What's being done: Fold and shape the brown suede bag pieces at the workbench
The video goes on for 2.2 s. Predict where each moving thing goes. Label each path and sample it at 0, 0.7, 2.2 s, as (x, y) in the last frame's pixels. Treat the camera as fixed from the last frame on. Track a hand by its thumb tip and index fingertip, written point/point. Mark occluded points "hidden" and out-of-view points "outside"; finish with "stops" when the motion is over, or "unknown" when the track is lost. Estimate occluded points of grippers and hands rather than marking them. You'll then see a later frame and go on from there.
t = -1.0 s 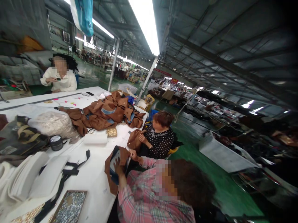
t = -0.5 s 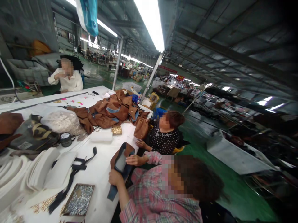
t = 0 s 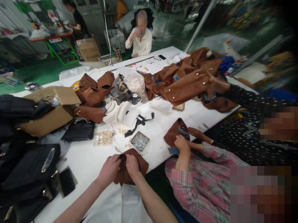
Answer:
brown suede bag piece with blue lining: (131, 167) (126, 171) (117, 175)
left hand: (119, 167)/(123, 162) (118, 165)/(118, 166) (102, 183)/(112, 174)

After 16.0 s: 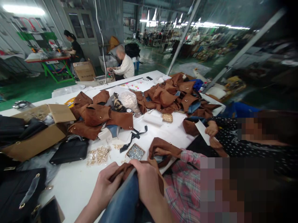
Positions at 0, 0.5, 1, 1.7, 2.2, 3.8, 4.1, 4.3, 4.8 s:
brown suede bag piece with blue lining: (133, 192) (124, 199) (126, 196) (126, 193) (130, 190) (129, 188) (134, 184) (131, 187) (128, 189)
left hand: (123, 173)/(126, 177) (118, 182)/(114, 186) (113, 186)/(113, 186) (115, 181)/(117, 180) (117, 161)/(117, 162) (123, 158)/(124, 160) unknown
right hand: (134, 168)/(127, 166) (124, 169)/(121, 166) (118, 179)/(118, 180) (121, 177)/(116, 173) (128, 173)/(123, 170) (125, 176)/(123, 173) (126, 180)/(124, 174) (126, 179)/(124, 173) (126, 175)/(122, 174)

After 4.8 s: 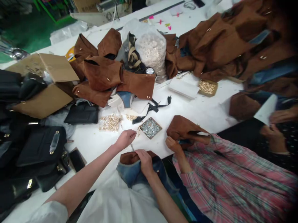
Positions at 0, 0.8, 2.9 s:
brown suede bag piece with blue lining: (140, 170) (125, 187) (137, 167)
left hand: (135, 136)/(136, 137) (126, 168)/(132, 167) unknown
right hand: (139, 156)/(135, 153) (141, 176)/(135, 169) (127, 151)/(123, 149)

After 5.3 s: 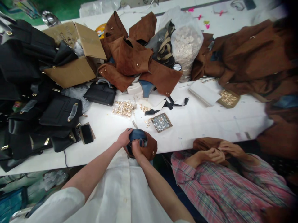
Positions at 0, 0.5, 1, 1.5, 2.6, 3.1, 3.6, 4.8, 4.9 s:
brown suede bag piece with blue lining: (142, 144) (139, 144) (139, 144) (138, 144) (135, 150) (138, 158) (146, 174) (154, 155) (154, 154)
left hand: (129, 138)/(134, 129) (129, 140)/(131, 133) (128, 137)/(131, 133) (126, 149)/(126, 135) (125, 145)/(131, 137) (132, 148)/(140, 149) (140, 156)/(144, 151) (148, 121)/(148, 119) (148, 121)/(149, 119)

